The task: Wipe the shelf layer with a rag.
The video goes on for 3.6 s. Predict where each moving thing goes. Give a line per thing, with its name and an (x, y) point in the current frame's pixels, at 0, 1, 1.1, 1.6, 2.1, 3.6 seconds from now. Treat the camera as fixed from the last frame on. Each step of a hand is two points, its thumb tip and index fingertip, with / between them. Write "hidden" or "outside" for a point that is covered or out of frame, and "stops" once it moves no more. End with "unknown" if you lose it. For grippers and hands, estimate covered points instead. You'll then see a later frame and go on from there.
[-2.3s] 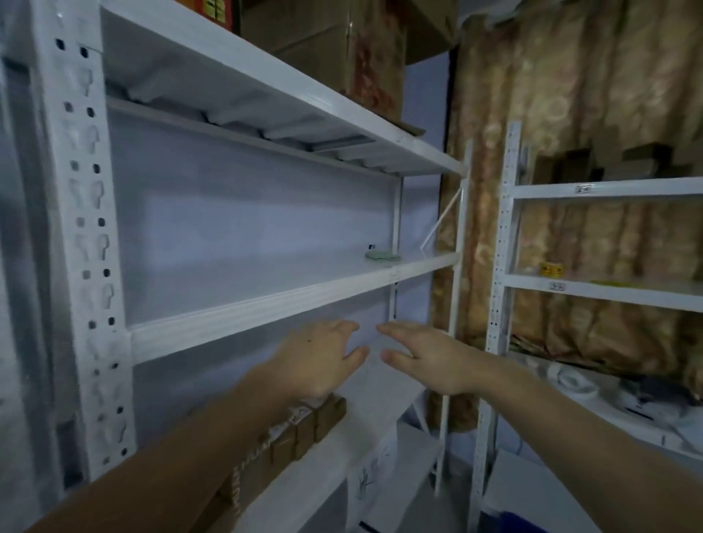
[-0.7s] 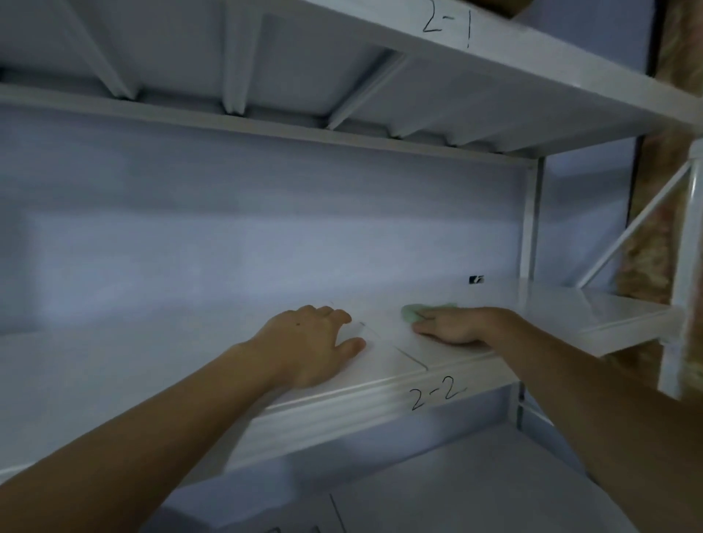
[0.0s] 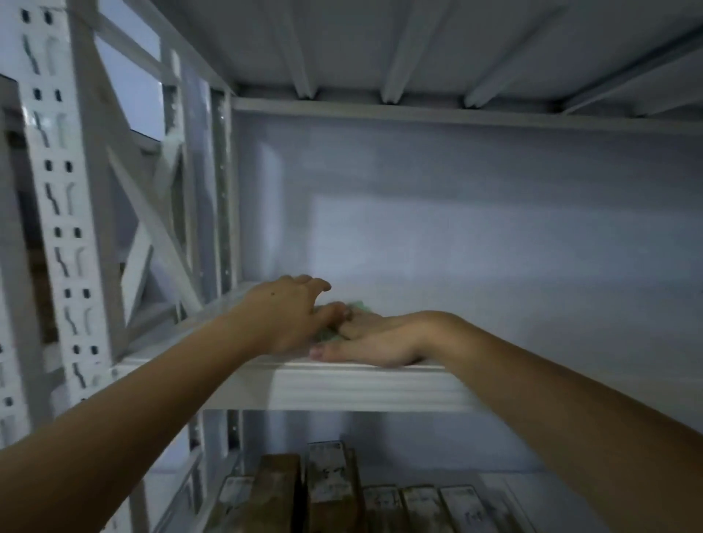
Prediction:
green rag: (347, 316) (282, 327) (286, 328) (249, 292) (262, 293) (353, 340)
left hand: (342, 302)/(328, 282) (253, 308)/(238, 338) (255, 310)/(247, 334) (255, 318)/(251, 301) (257, 311)/(249, 277) (344, 341)/(326, 351)
right hand: (308, 349)/(316, 323) (282, 344)/(271, 320) (285, 329)/(274, 317) (259, 301)/(251, 296) (255, 300)/(247, 295) (477, 328)/(452, 323)

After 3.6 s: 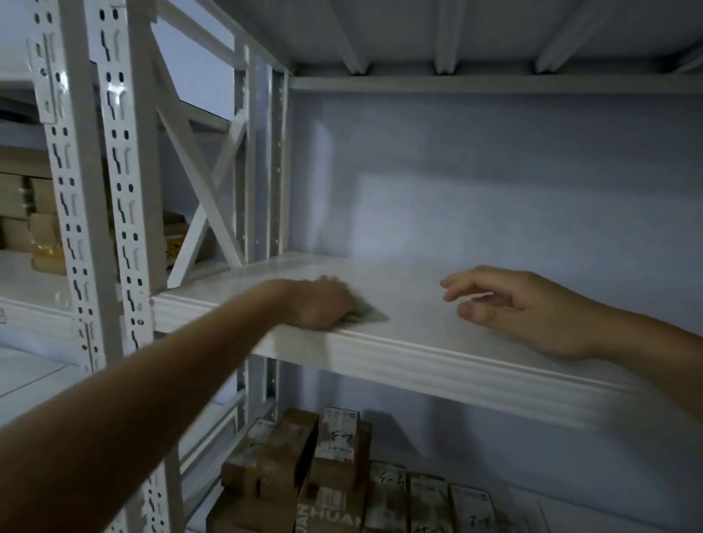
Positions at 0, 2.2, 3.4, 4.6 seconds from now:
green rag: (357, 311) (407, 295) (416, 281) (474, 298)
left hand: (345, 310)/(332, 318) (415, 276)/(407, 272) (351, 276)/(355, 263) (403, 279)/(406, 266)
right hand: (462, 311)/(444, 304) (403, 266)/(404, 244) (419, 284)/(411, 277) (491, 306)/(467, 286)

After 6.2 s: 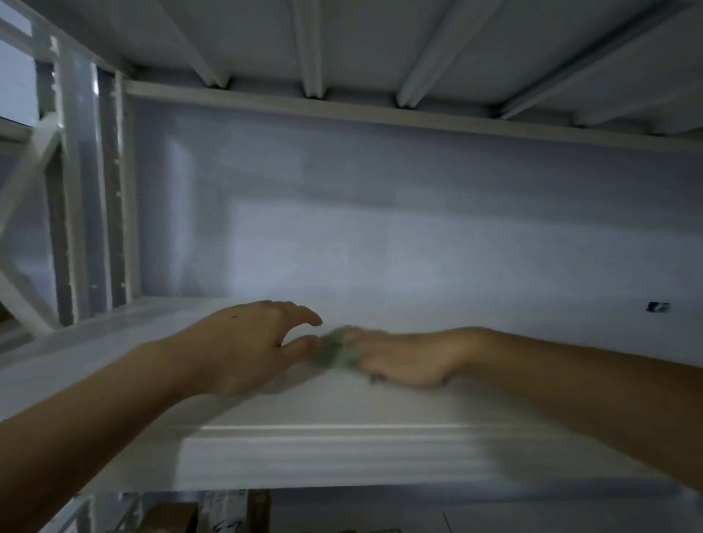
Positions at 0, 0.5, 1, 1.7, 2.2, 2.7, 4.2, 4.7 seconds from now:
green rag: (338, 352) (502, 409) (650, 430) (607, 327) outside outside (641, 327) (605, 311)
left hand: (322, 331)/(328, 313) (453, 336)/(438, 318) (576, 357)/(505, 335) (564, 335)/(519, 319) (669, 357)/(622, 346) outside (672, 336)/(656, 326) outside
right hand: (360, 365)/(339, 352) (507, 401)/(461, 372) (613, 424)/(552, 391) (586, 329)/(557, 319) outside/(688, 335) outside (619, 337)/(589, 329) (601, 329)/(576, 318)

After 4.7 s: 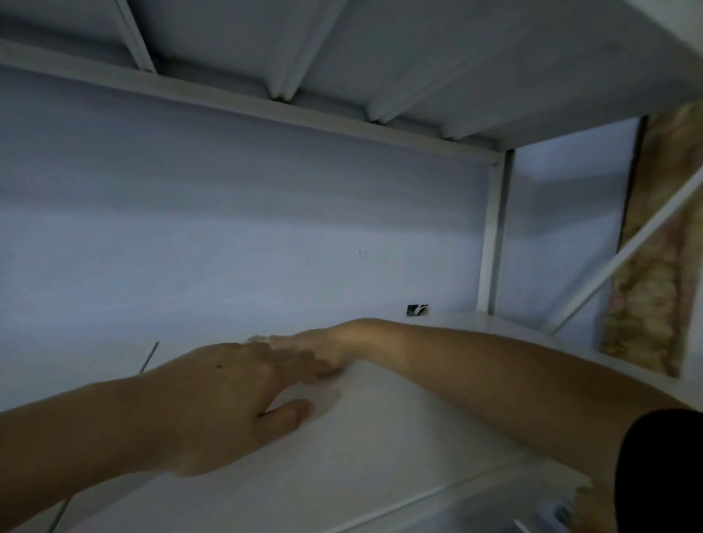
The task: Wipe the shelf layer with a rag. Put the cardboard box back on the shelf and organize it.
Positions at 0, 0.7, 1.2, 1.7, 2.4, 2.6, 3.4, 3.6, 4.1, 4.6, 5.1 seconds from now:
green rag: (261, 340) (371, 390) (544, 356) (584, 365) stops
left hand: (322, 395)/(352, 365) (368, 436)/(365, 380) (256, 500)/(266, 427) unknown
right hand: (293, 357)/(285, 342) (420, 397)/(393, 371) (552, 370)/(557, 354) unknown

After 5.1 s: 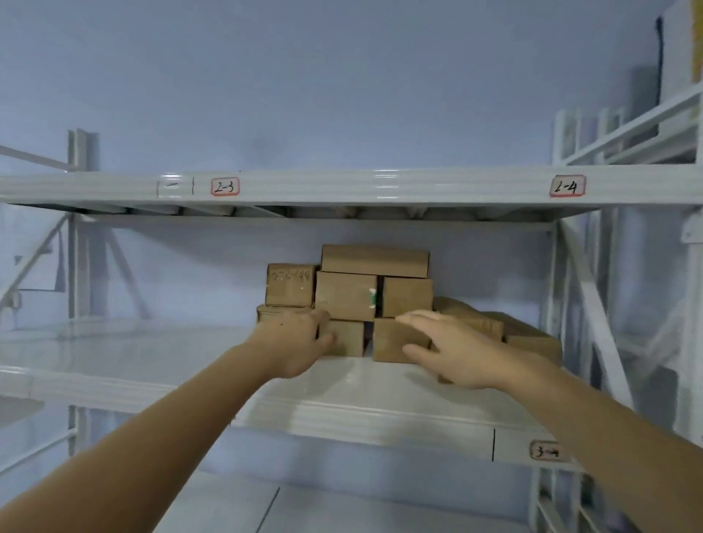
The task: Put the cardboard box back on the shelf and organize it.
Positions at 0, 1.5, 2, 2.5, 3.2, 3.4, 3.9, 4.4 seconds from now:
flat cardboard box marked 3-2: (375, 260) (409, 299) (662, 419) hidden outside outside outside outside
left hand: (333, 330)/(324, 328) (354, 271)/(354, 257) (518, 358)/(518, 325) outside outside outside outside outside
right hand: (402, 345)/(393, 314) (460, 288)/(464, 289) outside unknown

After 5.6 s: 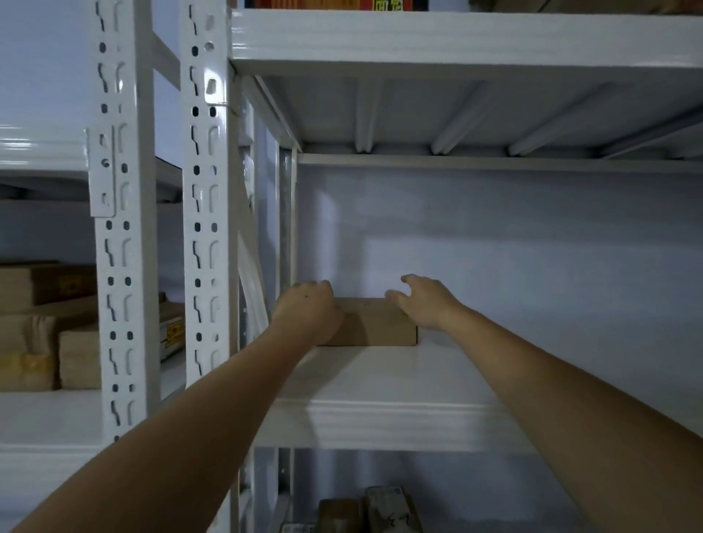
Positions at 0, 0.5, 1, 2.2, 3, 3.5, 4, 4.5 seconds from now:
left hand: (331, 302)/(322, 302) (329, 405)/(323, 347) outside outside outside outside outside outside
right hand: (387, 290)/(405, 277) (368, 398)/(359, 374) outside outside outside outside outside outside

